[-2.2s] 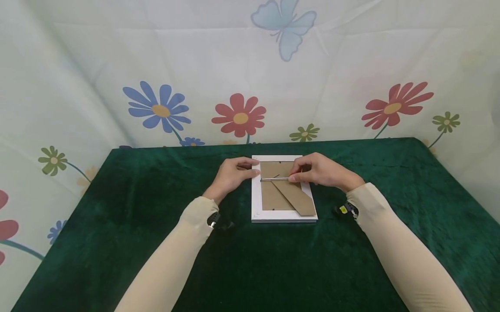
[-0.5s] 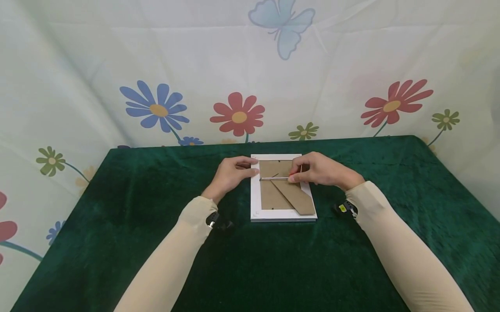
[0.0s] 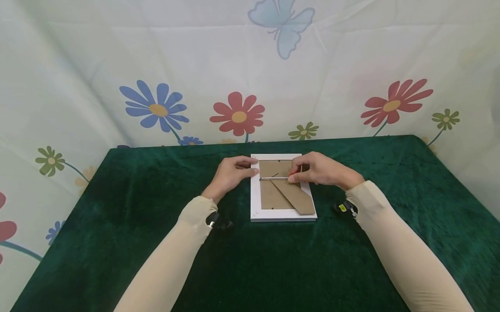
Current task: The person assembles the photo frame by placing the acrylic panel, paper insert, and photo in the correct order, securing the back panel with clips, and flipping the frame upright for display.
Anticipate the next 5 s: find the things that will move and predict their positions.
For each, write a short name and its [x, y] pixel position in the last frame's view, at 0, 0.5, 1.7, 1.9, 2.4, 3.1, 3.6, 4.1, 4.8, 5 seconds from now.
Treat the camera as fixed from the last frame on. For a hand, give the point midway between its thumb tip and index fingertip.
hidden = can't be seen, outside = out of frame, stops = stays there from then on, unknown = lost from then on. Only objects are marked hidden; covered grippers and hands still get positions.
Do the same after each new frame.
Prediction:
orange-handled screwdriver: [290, 178] [290, 178] [291, 178] [291, 178] [291, 178] [291, 178] [293, 173] [297, 187] [304, 200] [307, 200]
right hand: [284, 180] [285, 180] [285, 180] [286, 181] [286, 181] [285, 180] [286, 175] [291, 188] [298, 199] [300, 200]

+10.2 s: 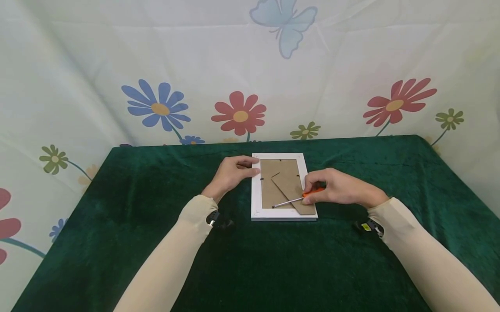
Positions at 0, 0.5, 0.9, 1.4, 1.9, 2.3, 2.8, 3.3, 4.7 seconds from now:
orange-handled screwdriver: [306, 196] [307, 195] [306, 196] [306, 196] [306, 196] [306, 197] [305, 196] [312, 181] [321, 145]
right hand: [298, 198] [299, 198] [299, 198] [299, 200] [299, 199] [299, 200] [298, 198] [303, 182] [314, 148]

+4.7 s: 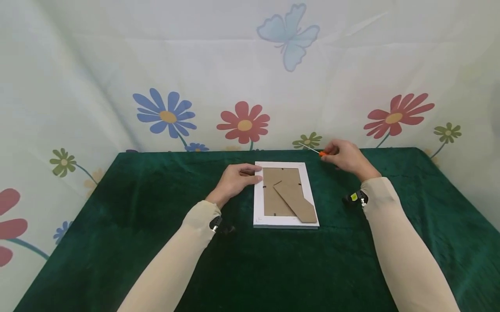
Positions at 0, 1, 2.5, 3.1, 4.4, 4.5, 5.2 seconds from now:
photo frame: [284, 193] [284, 193] [284, 193] [285, 191] [282, 184] [283, 184] [277, 179]
orange-handled screwdriver: [323, 154] [326, 161] hidden hidden [338, 160] stops
left hand: [255, 173] [256, 173] [251, 173] [253, 171] [253, 157] [253, 156] [256, 150]
right hand: [316, 157] [318, 162] [296, 170] [295, 171] [288, 166] [284, 166] [271, 168]

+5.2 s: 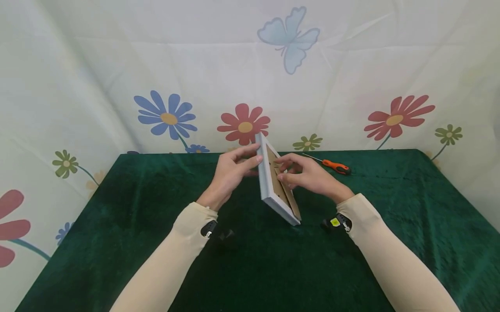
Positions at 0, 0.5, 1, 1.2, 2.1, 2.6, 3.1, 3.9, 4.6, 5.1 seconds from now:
photo frame: [277, 180] [271, 179] [273, 179] [274, 179] [282, 178] [283, 178] [287, 176] [285, 172] [278, 171] [274, 172]
left hand: [256, 152] [256, 149] [258, 150] [259, 152] [263, 176] [267, 181] [263, 177] [252, 167] [244, 159] [242, 158]
right hand: [271, 169] [269, 168] [271, 165] [273, 159] [284, 149] [280, 149] [291, 147] [296, 145] [293, 153] [291, 152]

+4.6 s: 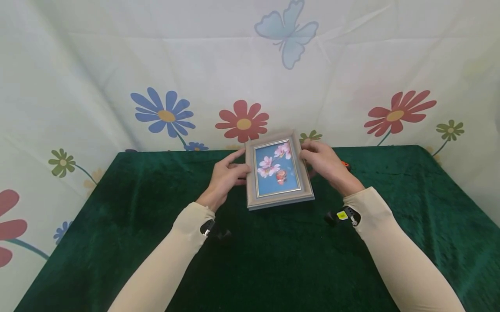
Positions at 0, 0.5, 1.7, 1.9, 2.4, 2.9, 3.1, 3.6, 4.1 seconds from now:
left hand: [243, 157] [240, 155] [241, 161] [242, 163] [243, 164] stops
right hand: [292, 150] [290, 150] [287, 160] [287, 161] [288, 163] [287, 164] stops

